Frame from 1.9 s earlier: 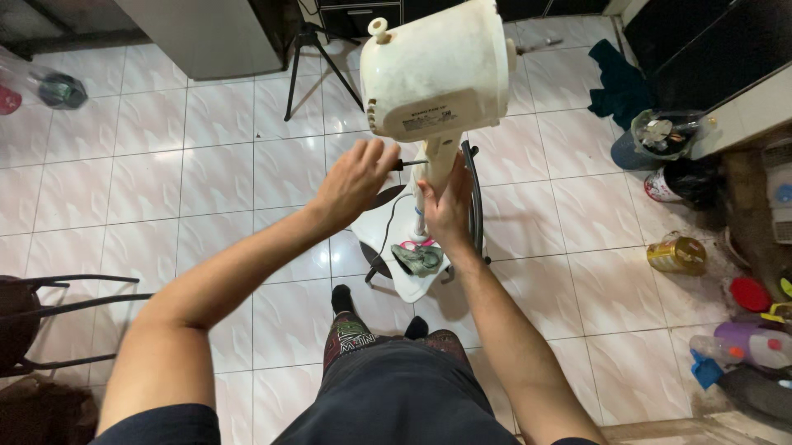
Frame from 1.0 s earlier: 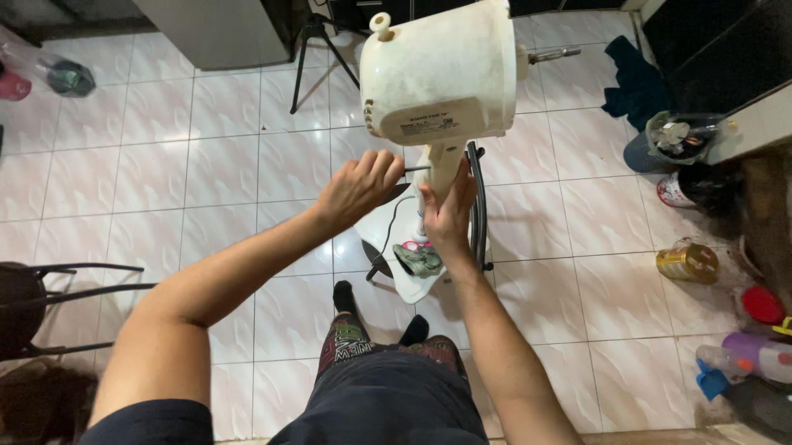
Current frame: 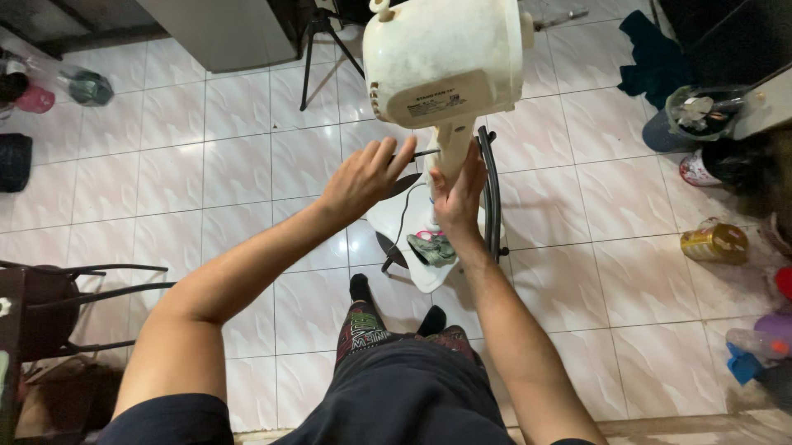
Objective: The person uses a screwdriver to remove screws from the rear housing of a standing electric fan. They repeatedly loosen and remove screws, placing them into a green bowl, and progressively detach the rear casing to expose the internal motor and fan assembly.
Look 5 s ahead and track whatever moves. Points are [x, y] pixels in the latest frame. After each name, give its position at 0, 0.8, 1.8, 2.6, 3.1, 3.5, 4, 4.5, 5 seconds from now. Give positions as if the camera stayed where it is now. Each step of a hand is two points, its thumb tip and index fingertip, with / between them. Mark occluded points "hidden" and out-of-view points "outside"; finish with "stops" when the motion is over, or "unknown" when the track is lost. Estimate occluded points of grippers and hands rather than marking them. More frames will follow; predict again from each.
black-handled screwdriver: [408, 157] [413, 160] [421, 155] [424, 152] [412, 166] [424, 161] [421, 160] [422, 167] [410, 178]
white standing fan without blades: [452, 124] [453, 123] [466, 117] [465, 117] [462, 122] [465, 124] [464, 123] [465, 129] [458, 147]
left hand: [401, 175]/[403, 142] [399, 164]/[399, 153] [416, 168]/[401, 158] [424, 161]/[401, 157] [417, 156]/[414, 181] [405, 178]/[404, 182] [426, 162]/[410, 163] [420, 170]/[404, 184] [411, 189]/[396, 180]
right hand: [429, 173]/[473, 141] [466, 196]/[478, 143] [461, 191]/[487, 143] [463, 193]/[488, 144] [460, 196]/[480, 147] [458, 200]/[485, 153] [460, 203]/[485, 152] [461, 206]/[482, 155] [451, 212]/[471, 164]

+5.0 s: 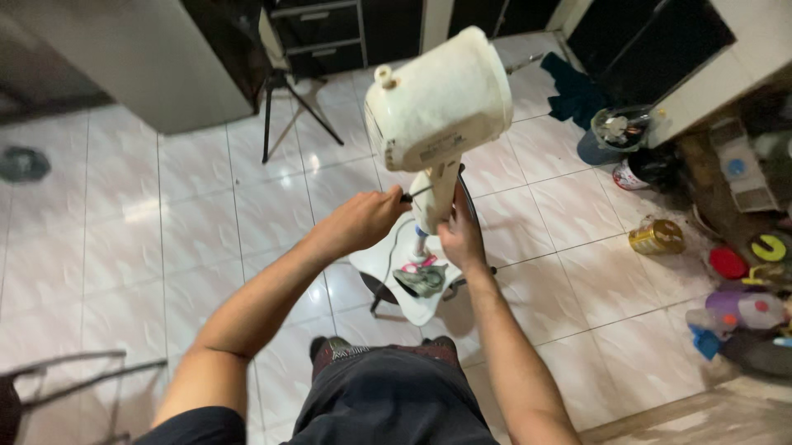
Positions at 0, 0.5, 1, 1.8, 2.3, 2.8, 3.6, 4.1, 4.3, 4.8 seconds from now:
black-handled screwdriver: [407, 198] [366, 199] [320, 217] [402, 216] [405, 196] [407, 179] [430, 170] [443, 162] [434, 165] [431, 183]
white standing fan without blades: [441, 163] [402, 146] [402, 146] [402, 146] [397, 114] [443, 152] [455, 135] [449, 125] [451, 125] [453, 135]
left hand: [410, 207]/[393, 202] [362, 203]/[363, 217] [306, 226]/[319, 215] [301, 103]/[320, 48] [357, 53]/[414, 3] [399, 149]/[430, 135] [407, 171]/[395, 139] [395, 153]/[400, 121] [390, 143]/[406, 122] [440, 105]/[465, 125]
right hand: [444, 223]/[453, 176] [407, 188]/[395, 179] [332, 220]/[332, 215] [422, 209]/[410, 204] [358, 82]/[408, 69] [401, 160]/[418, 163] [440, 154]/[437, 156] [460, 148]/[450, 152] [453, 155]/[435, 160] [425, 158]/[444, 148]

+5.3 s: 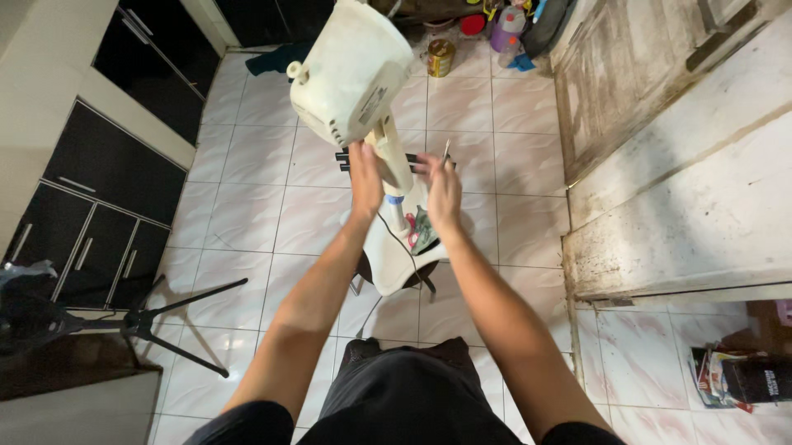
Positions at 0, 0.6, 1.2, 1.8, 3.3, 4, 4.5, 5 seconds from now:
black-handled screwdriver: [443, 163] [423, 158] [445, 71] [486, 254] outside outside outside outside
white standing fan without blades: [377, 130] [384, 109] [385, 102] [415, 100] stops
left hand: [371, 143]/[368, 130] [400, 153]/[398, 118] [365, 85]/[320, 56] [367, 153]/[346, 128] outside outside outside outside
right hand: [439, 162]/[423, 157] [421, 156]/[414, 168] [421, 60]/[432, 69] [507, 235]/[493, 208] outside outside outside outside

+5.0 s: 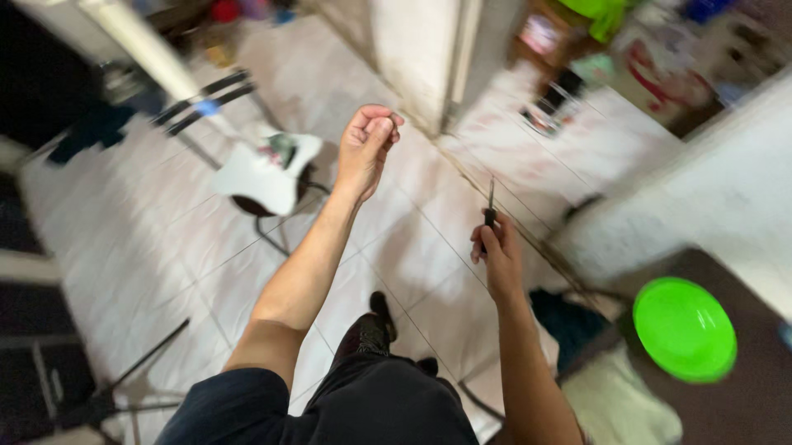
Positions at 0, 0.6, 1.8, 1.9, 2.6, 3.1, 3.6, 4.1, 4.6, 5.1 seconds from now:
black-handled screwdriver: [490, 215] [226, 149] [130, 5] outside outside outside outside outside outside outside
white standing fan without blades: [167, 68] [167, 68] [167, 68] [167, 68] [167, 68] [167, 68] [167, 68] [167, 68] [167, 68] [123, 26]
small metal screw: [395, 116] [144, 110] [103, 11] [102, 4] outside outside outside outside hidden hidden
left hand: [386, 124]/[387, 117] [136, 115]/[146, 108] [101, 15]/[113, 13] [99, 8]/[110, 6] outside outside outside outside [76, 18]/[58, 6] [92, 10]/[81, 5]
right hand: [486, 228]/[483, 213] [233, 164]/[228, 151] [144, 12]/outside [140, 7]/outside [93, 7]/outside outside outside outside outside outside

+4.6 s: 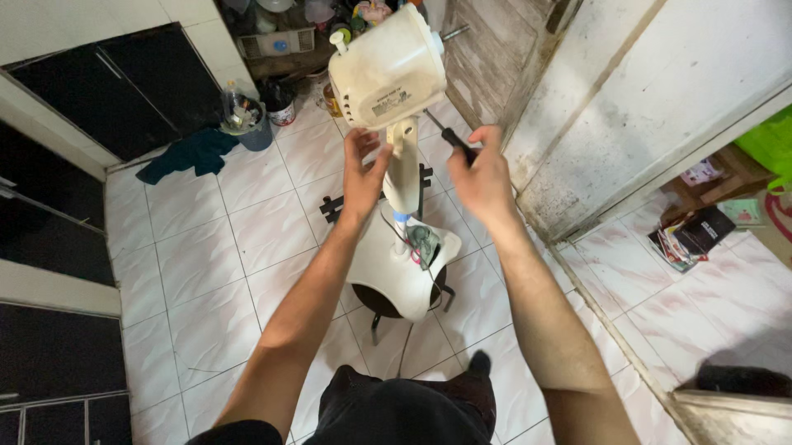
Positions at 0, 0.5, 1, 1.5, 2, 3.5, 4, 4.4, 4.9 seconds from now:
black-handled screwdriver: [450, 137] [436, 137] [442, 111] [437, 109] [432, 110] [429, 111] [426, 113] [421, 113] [418, 115]
white standing fan without blades: [400, 126] [385, 128] [390, 138] [381, 135] [378, 135] [367, 125] [378, 128] stops
left hand: [387, 151]/[365, 130] [402, 141]/[382, 128] [410, 131]/[392, 126] [400, 134]/[375, 123] [400, 136]/[377, 130] [332, 120]/[277, 111] [354, 121]/[288, 125] [356, 118]/[290, 121] [358, 120]/[293, 121]
right hand: [460, 146]/[472, 139] [451, 138]/[452, 143] [457, 113]/[457, 102] [459, 124]/[449, 109] [449, 118]/[453, 111] [448, 131]/[443, 118] [438, 120]/[436, 107] [435, 122]/[433, 110] [430, 128]/[433, 119]

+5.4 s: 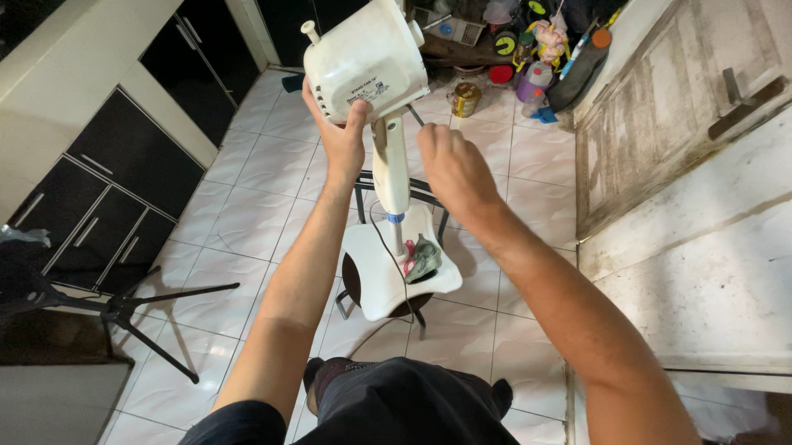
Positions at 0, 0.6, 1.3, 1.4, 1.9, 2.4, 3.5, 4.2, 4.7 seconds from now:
black-handled screwdriver: [422, 124] [427, 133] [424, 136] [420, 134] [426, 138] [422, 140] [423, 137] [423, 135] [425, 130]
right hand: [424, 145]/[435, 140] [426, 143]/[435, 141] [426, 150]/[436, 145] [424, 154]/[435, 148] [426, 147]/[433, 147] [416, 152]/[422, 155] [425, 154]/[435, 149] [424, 151]/[428, 153] [423, 150]/[436, 145]

